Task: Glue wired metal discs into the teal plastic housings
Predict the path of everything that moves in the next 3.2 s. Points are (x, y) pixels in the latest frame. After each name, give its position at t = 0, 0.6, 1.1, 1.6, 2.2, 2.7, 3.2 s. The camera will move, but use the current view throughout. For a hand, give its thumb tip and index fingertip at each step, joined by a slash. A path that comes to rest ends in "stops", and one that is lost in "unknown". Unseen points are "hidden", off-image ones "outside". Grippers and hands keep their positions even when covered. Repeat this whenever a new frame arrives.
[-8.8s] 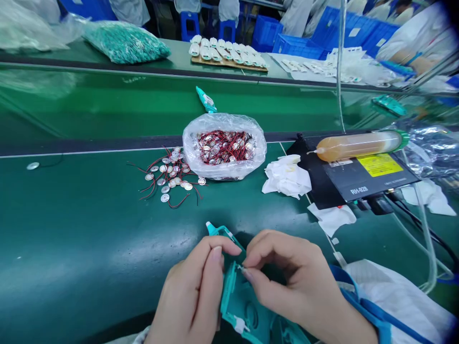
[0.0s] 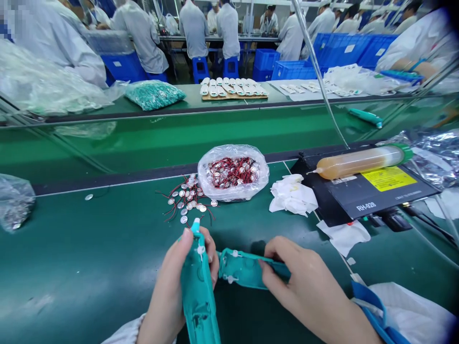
teal plastic housing: (199, 296) (190, 304) (198, 301) (212, 310) (243, 302) (252, 307) (262, 308)
teal plastic housing: (252, 270) (255, 282) (253, 273) (258, 270) (251, 250) stops
left hand: (199, 225)/(212, 246) (161, 294)/(186, 295) (187, 262)/(210, 272) (217, 265)/(240, 266) unknown
right hand: (268, 263)/(269, 269) (287, 286)/(286, 296) (271, 268)/(281, 282) (258, 254)/(263, 259) (245, 288)/(255, 296) (245, 276)/(245, 304) (252, 275)/(254, 292)

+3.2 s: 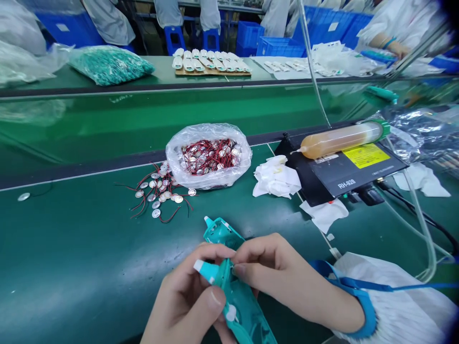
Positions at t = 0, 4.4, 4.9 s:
teal plastic housing: (240, 308) (214, 315) (202, 323)
right hand: (230, 270)/(233, 288) (226, 297)/(206, 286) outside/(206, 324)

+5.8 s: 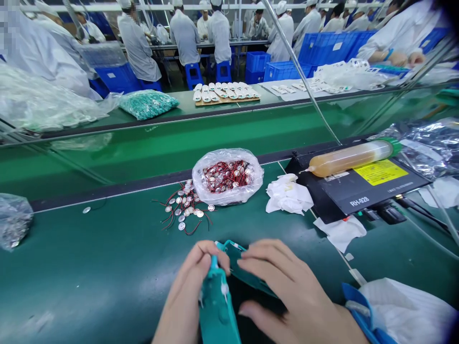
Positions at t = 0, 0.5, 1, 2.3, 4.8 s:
teal plastic housing: (217, 311) (246, 290) (270, 308) (281, 301) (281, 301)
teal plastic housing: (251, 271) (257, 245) (279, 275) stops
glue syringe with green cap: (352, 158) (352, 158) (352, 158) (376, 157) hidden
left hand: (213, 251)/(219, 271) (224, 247)/(224, 255) (239, 255)/(244, 256) (237, 252)/(237, 246) (234, 248)/(239, 234)
right hand: (245, 303)/(234, 273) (263, 250)/(252, 226) (341, 176)/(340, 183) (371, 150)/(373, 153) unknown

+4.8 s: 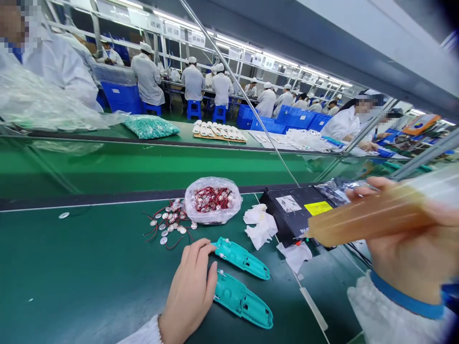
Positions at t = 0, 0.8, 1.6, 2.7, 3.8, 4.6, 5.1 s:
glue syringe with green cap: hidden (305, 220) (306, 218) (298, 216) (287, 223) (289, 221) (290, 241)
left hand: (213, 262)/(218, 250) (224, 276)/(241, 260) (228, 271)/(242, 260) (227, 269)/(241, 262) (226, 273)/(242, 264) stops

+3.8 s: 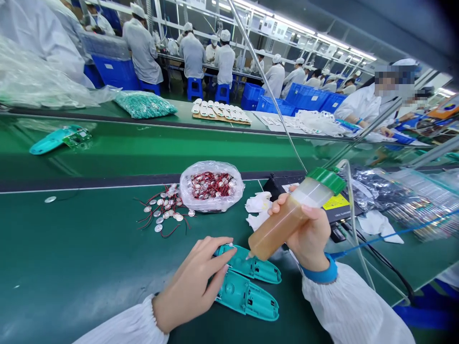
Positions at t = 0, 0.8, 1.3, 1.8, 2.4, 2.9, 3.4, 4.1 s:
glue syringe with green cap: (294, 214) (297, 213) (299, 242) (298, 254) (294, 262) (297, 252) (298, 251) (299, 248)
left hand: (223, 264)/(240, 255) (223, 265)/(240, 254) (224, 267)/(242, 257) (223, 269)/(242, 258) (224, 273)/(239, 251) stops
right hand: (302, 205)/(294, 190) (298, 216)/(293, 196) (272, 259)/(276, 225) (290, 278)/(286, 230) (305, 289)/(302, 234) (311, 262)/(298, 226) unknown

